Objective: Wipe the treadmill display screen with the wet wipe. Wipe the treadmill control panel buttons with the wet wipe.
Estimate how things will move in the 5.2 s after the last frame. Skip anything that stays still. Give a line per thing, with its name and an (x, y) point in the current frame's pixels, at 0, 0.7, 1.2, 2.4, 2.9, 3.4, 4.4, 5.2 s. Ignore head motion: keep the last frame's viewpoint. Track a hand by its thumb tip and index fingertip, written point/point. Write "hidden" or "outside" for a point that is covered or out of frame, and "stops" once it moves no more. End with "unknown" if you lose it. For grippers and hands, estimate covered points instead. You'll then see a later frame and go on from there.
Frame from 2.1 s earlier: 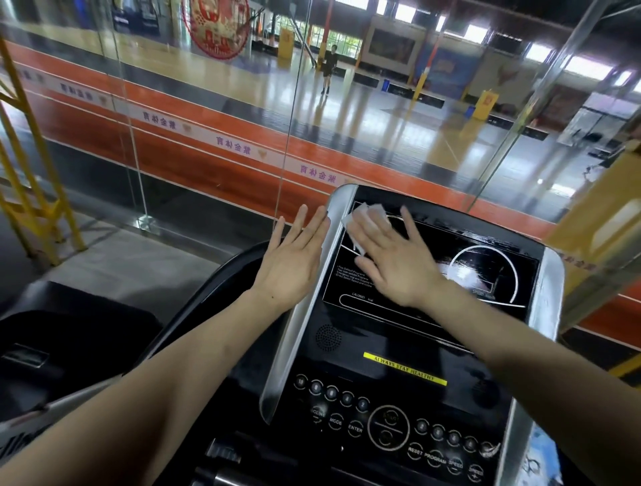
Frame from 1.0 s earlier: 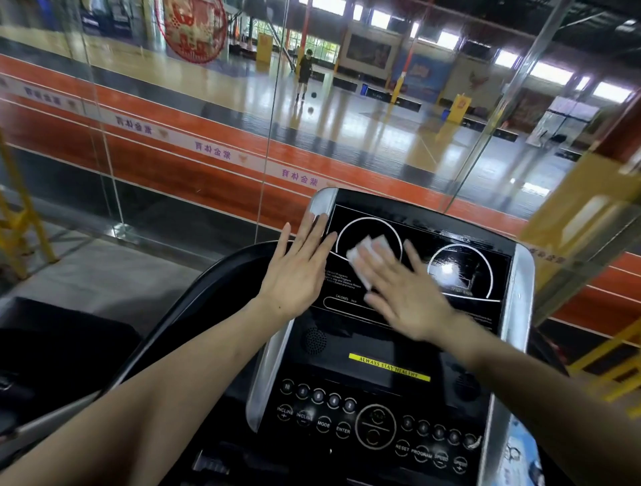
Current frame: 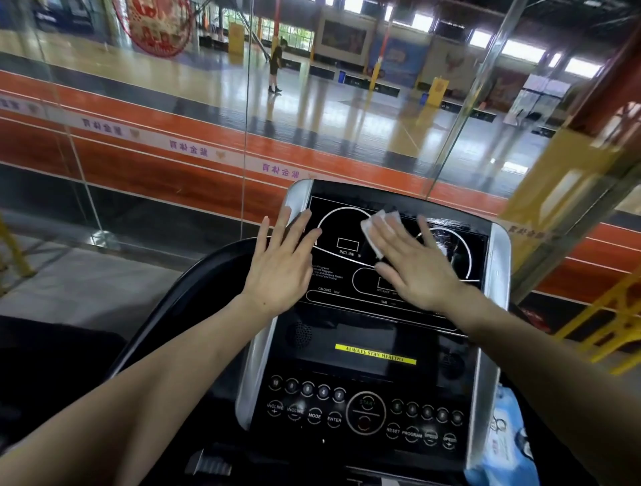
white wet wipe: (383, 231) (385, 304) (412, 286) (454, 316) (474, 256) (459, 335) (415, 333) (408, 469)
left hand: (306, 257)/(314, 229) (336, 270)/(345, 243) (365, 268)/(374, 239) (408, 272)/(415, 246) (419, 282)/(427, 257) (409, 317)/(416, 290) (324, 349)/(331, 319) (393, 449)/(396, 424)
right hand: (380, 262)/(374, 224) (390, 337)/(379, 297) (413, 320)/(406, 281) (451, 354)/(449, 311) (461, 279)/(468, 246) (462, 358)/(454, 326) (419, 341)/(411, 330) (425, 468)/(418, 449)

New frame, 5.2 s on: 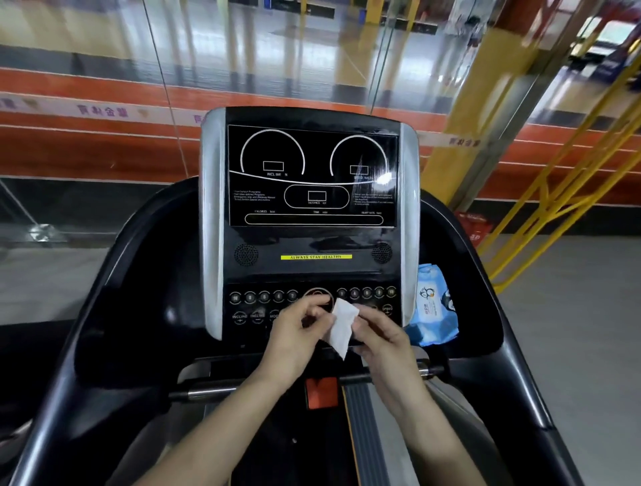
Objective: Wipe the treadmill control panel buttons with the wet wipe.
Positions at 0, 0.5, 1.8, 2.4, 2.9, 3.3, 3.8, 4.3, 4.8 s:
white wet wipe: (343, 326) (346, 319) (369, 311) (365, 331) (380, 322) (379, 321) (391, 331) (393, 332) (392, 279)
left hand: (330, 316)/(331, 299) (327, 308)/(329, 298) (362, 311)/(367, 313) (357, 298)/(358, 292) (360, 299)/(357, 290) (366, 316)/(370, 304) (371, 316)/(375, 318) (376, 320)/(380, 322) (354, 312)/(347, 275)
right hand: (355, 322)/(349, 311) (368, 322)/(361, 315) (376, 308)/(387, 299) (371, 316)/(369, 317) (386, 311)/(385, 300) (384, 320)/(380, 298) (396, 313)/(395, 318) (394, 320)/(388, 329) (401, 298)/(393, 274)

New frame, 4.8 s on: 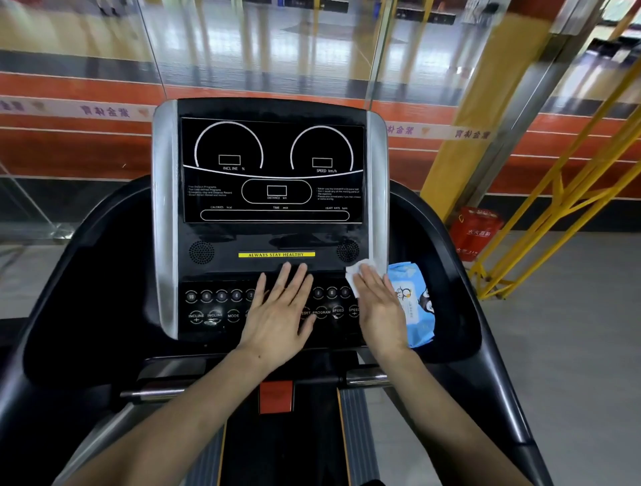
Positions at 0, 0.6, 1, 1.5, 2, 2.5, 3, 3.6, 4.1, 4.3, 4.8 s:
white wet wipe: (362, 278) (359, 303) (352, 312) (337, 305) (325, 294) (307, 293) (289, 297) (265, 326) (267, 302) (268, 301) (249, 320)
left hand: (313, 313)/(307, 274) (306, 314)/(302, 272) (291, 312)/(286, 269) (274, 309)/(270, 266) (267, 316)/(265, 273) (256, 318)/(254, 273) (247, 314)/(242, 270) (221, 322)/(217, 278) (196, 338)/(191, 298) (188, 333)/(178, 294) (192, 334)/(174, 293)
right hand: (370, 298)/(362, 272) (342, 330)/(353, 298) (337, 338)/(348, 305) (319, 329)/(332, 296) (306, 319)/(320, 286) (287, 314)/(303, 281) (270, 321)/(283, 287) (254, 358)/(258, 321) (261, 336)/(262, 300) (261, 340)/(265, 303) (255, 357)/(244, 322)

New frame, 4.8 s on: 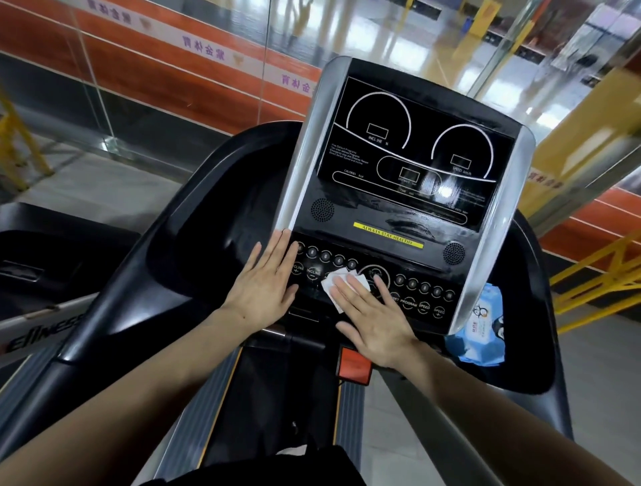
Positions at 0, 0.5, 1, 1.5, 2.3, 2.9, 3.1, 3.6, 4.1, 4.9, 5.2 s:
white wet wipe: (344, 288) (335, 286) (333, 258) (322, 256) (304, 246) (343, 259) (331, 255) (352, 262) (319, 249) (453, 291) (446, 305)
left hand: (295, 283)/(290, 240) (283, 282)/(279, 239) (276, 283)/(278, 240) (264, 284)/(269, 244) (258, 283)/(269, 243) (260, 284)/(270, 243) (260, 279)/(271, 239) (264, 272)/(275, 231) (271, 276)/(284, 237) (398, 299)/(418, 261) (397, 303)/(417, 264)
right hand: (342, 323)/(338, 288) (334, 315)/(330, 281) (327, 291)/(328, 256) (309, 289)/(316, 253) (296, 277)/(299, 243) (327, 286)/(338, 253) (310, 277)/(324, 245) (337, 285)/(344, 255) (307, 275)/(312, 244) (436, 312)/(448, 284) (424, 326)/(442, 299)

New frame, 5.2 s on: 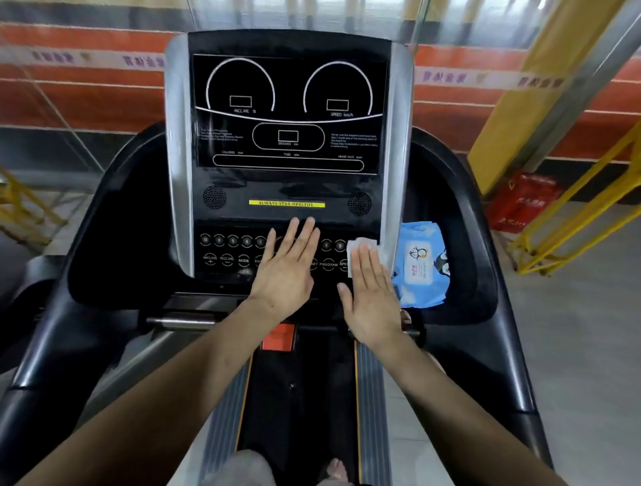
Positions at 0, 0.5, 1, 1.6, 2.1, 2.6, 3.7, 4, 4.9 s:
white wet wipe: (364, 257) (307, 247) (206, 241) (300, 254) (373, 264) (316, 260) (297, 259) (373, 259) (323, 275)
left hand: (306, 268)/(313, 224) (242, 273)/(238, 229) (163, 285)/(161, 244) (242, 280)/(245, 236) (309, 275)/(318, 231) (249, 285)/(250, 242) (233, 290)/(233, 248) (297, 292)/(305, 251) (259, 304)/(264, 262)
right hand: (344, 283)/(360, 252) (283, 274)/(299, 242) (192, 275)/(199, 241) (293, 285)/(296, 251) (353, 292)/(366, 261) (294, 286)/(308, 255) (298, 290)/(294, 256) (361, 287)/(368, 254) (316, 304)/(315, 275)

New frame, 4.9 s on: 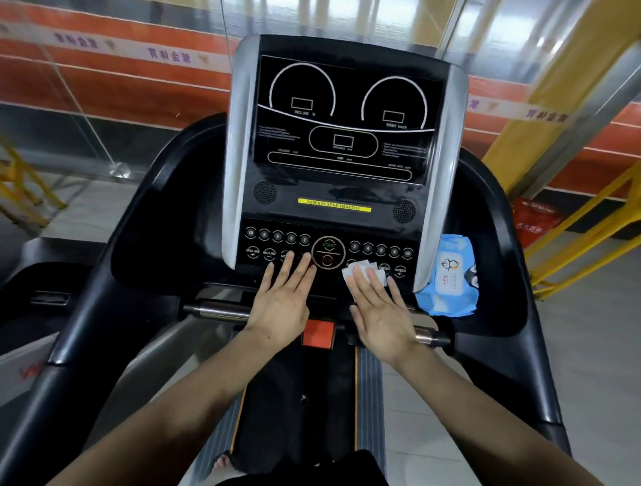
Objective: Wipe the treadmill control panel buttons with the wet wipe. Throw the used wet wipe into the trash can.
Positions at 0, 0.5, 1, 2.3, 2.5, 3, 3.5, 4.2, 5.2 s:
white wet wipe: (364, 278) (299, 265) (258, 259) (404, 283) (402, 293) (322, 302) outside hidden outside
left hand: (302, 300)/(311, 260) (245, 300)/(248, 259) (207, 301)/(211, 263) (345, 298)/(352, 261) (347, 303)/(352, 268) (277, 334)/(263, 295) outside unknown
right hand: (356, 306)/(355, 277) (294, 293)/(290, 266) (259, 286)/(248, 266) (417, 309)/(406, 292) (409, 320)/(399, 304) (330, 313)/(323, 299) outside unknown

